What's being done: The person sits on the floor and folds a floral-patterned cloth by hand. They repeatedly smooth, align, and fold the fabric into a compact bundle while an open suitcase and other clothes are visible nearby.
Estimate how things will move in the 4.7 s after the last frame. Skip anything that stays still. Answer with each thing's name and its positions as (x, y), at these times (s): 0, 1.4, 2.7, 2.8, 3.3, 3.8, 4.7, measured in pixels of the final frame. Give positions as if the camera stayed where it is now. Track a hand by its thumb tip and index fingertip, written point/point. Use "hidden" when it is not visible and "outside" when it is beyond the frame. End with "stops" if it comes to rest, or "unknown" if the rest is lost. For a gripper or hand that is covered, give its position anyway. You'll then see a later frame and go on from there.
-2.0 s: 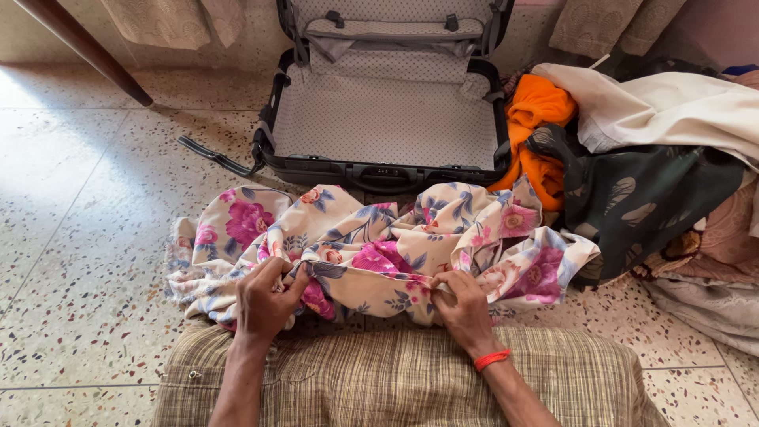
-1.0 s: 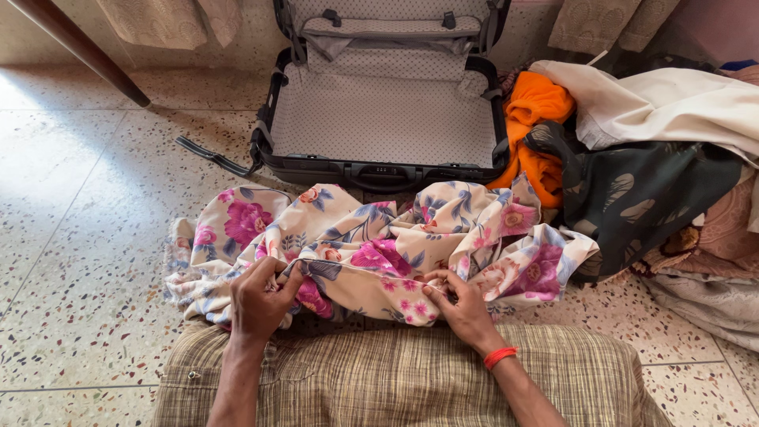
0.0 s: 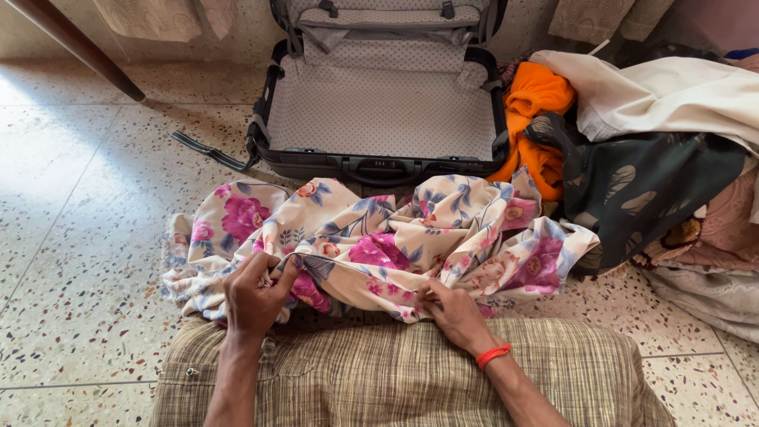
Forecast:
left hand: (291, 260)/(279, 268) (303, 263)/(286, 262) (345, 289)/(327, 279) (366, 291)/(358, 275) (343, 283)/(340, 276) (312, 274)/(324, 245) (316, 256)/(313, 245)
right hand: (419, 300)/(419, 292) (480, 251)/(481, 243) (420, 268)/(421, 262) (399, 277)/(394, 270) (456, 253)/(461, 247) (409, 282)/(415, 275) (406, 292)/(406, 282)

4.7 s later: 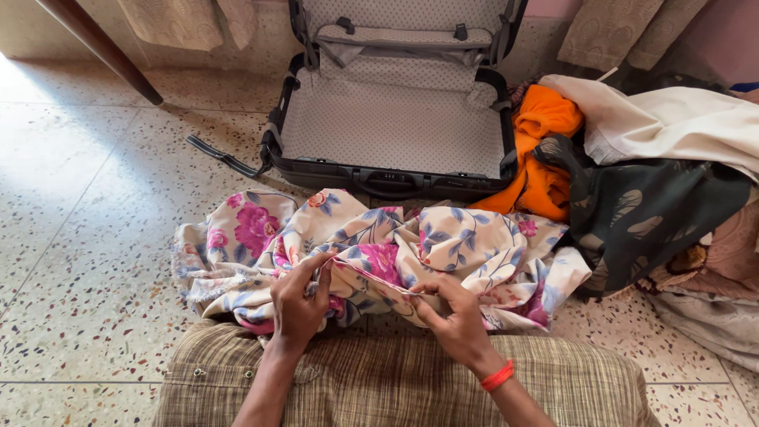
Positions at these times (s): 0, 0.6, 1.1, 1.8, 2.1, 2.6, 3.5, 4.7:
cream cloth with pink and blue floral print: (379, 257) (365, 256) (370, 237) (361, 251) (363, 249) (360, 253) stops
left hand: (330, 263)/(328, 252) (256, 248)/(252, 244) (262, 251)/(259, 246) (266, 251)/(261, 249) (264, 251)/(259, 247) (259, 250)/(255, 246) (260, 252)/(255, 247) (254, 247)/(251, 243)
right hand: (416, 303)/(416, 294) (413, 327)/(420, 310) (528, 215)/(542, 211) (414, 317)/(415, 296) (440, 269)/(442, 265) (427, 290)/(429, 280) (432, 288)/(426, 288) (439, 318)/(439, 318)

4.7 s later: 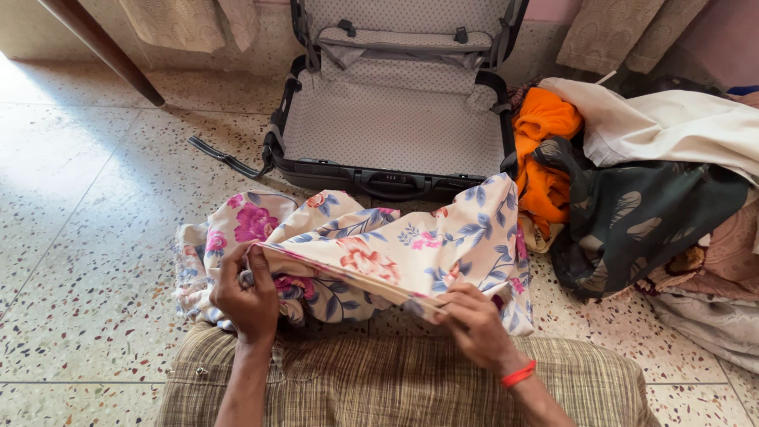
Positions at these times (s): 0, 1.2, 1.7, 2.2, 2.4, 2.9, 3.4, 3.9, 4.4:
left hand: (254, 246)/(251, 242) (323, 264)/(315, 253) (340, 275)/(326, 254) (338, 272)/(320, 244) (344, 277)/(330, 270) (355, 290)/(340, 295) (351, 282)/(352, 267) (318, 264)/(326, 249) (354, 267)/(345, 262)
right hand: (437, 316)/(438, 317) (463, 266)/(463, 259) (472, 264)/(474, 259) (449, 287)/(454, 276) (460, 270)/(465, 263) (440, 246)/(449, 250) (369, 272)/(378, 269) (421, 244)/(425, 240) (410, 255)/(414, 250)

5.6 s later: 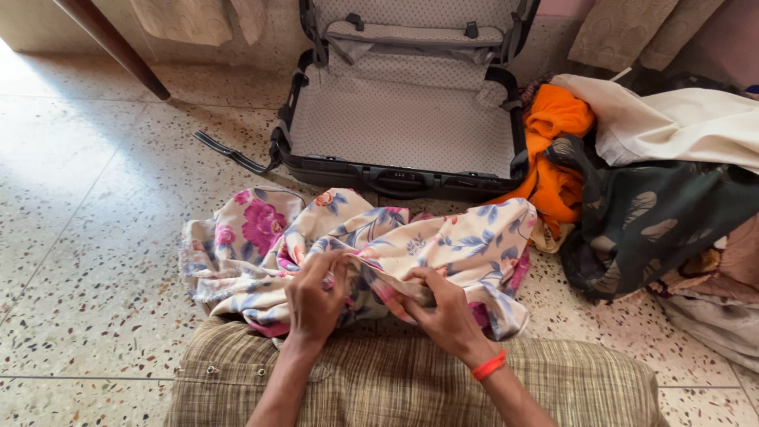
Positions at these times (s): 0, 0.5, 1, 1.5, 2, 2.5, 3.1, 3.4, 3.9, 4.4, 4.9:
left hand: (346, 262)/(345, 253) (309, 251)/(303, 243) (295, 249)/(291, 245) (305, 254)/(302, 245) (304, 255)/(301, 247) (303, 252)/(300, 244) (307, 251)/(303, 244) (308, 251)/(302, 242) (307, 251)/(303, 243) (319, 255)/(315, 247) (344, 280)/(343, 271)
right hand: (405, 299)/(411, 279) (510, 293)/(507, 276) (523, 310)/(515, 317) (398, 276)/(397, 257) (417, 244)/(418, 246) (483, 295)/(481, 298) (397, 319)/(399, 304) (394, 312)/(400, 297) (395, 340)/(400, 323) (464, 296)/(464, 287) (483, 286)/(476, 279)

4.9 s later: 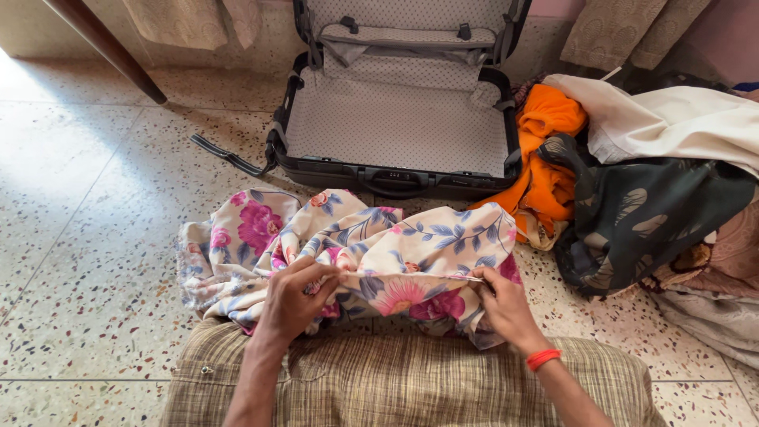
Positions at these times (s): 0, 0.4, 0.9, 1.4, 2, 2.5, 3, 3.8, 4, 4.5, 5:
cream cloth with pink and blue floral print: (353, 260) (361, 265) (352, 242) stops
left hand: (337, 279)/(337, 270) (342, 316)/(342, 307) (348, 242)/(338, 247) (409, 303)/(411, 266) (365, 259)/(370, 241) (366, 258)/(365, 246) (359, 246)/(357, 238) (359, 265)/(359, 266) (359, 266)/(358, 270) (374, 279)/(362, 277) (364, 269)/(357, 268)
right hand: (475, 284)/(468, 277) (495, 290)/(494, 296) (456, 256)/(457, 254) (420, 299)/(416, 283) (471, 285)/(477, 275) (473, 289)/(470, 281) (468, 294)/(466, 285) (507, 277)/(502, 287) (510, 281)/(511, 272) (491, 286)/(486, 281) (512, 266)/(516, 264)

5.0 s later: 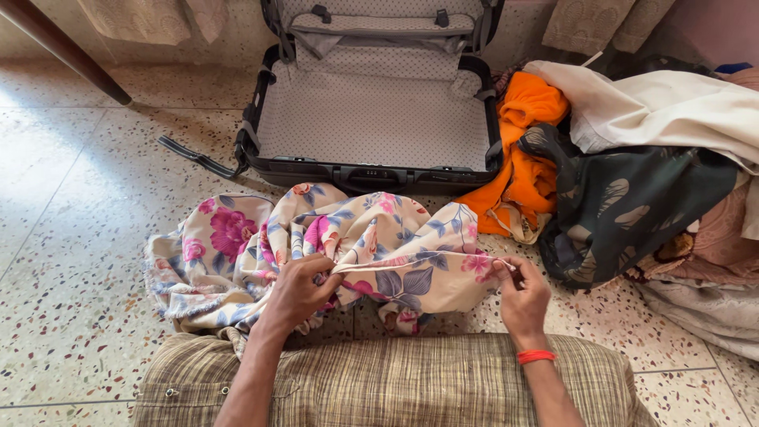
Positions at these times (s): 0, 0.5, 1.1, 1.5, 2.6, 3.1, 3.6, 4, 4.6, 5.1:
left hand: (342, 276)/(336, 275) (356, 286)/(348, 263) (354, 277)/(350, 267) (338, 265)/(334, 269) (305, 251)/(309, 277) (379, 289)/(364, 309) (386, 313)/(380, 277) (334, 286)/(338, 272) (383, 305)/(391, 290) (314, 261)/(318, 252)
right hand: (496, 264)/(500, 261) (573, 276)/(562, 264) (455, 248)/(470, 219) (482, 270)/(478, 271) (440, 302)/(430, 288) (382, 335)/(391, 296) (444, 278)/(443, 288) (491, 263)/(483, 272) (402, 311)/(403, 293) (502, 258)/(492, 260)

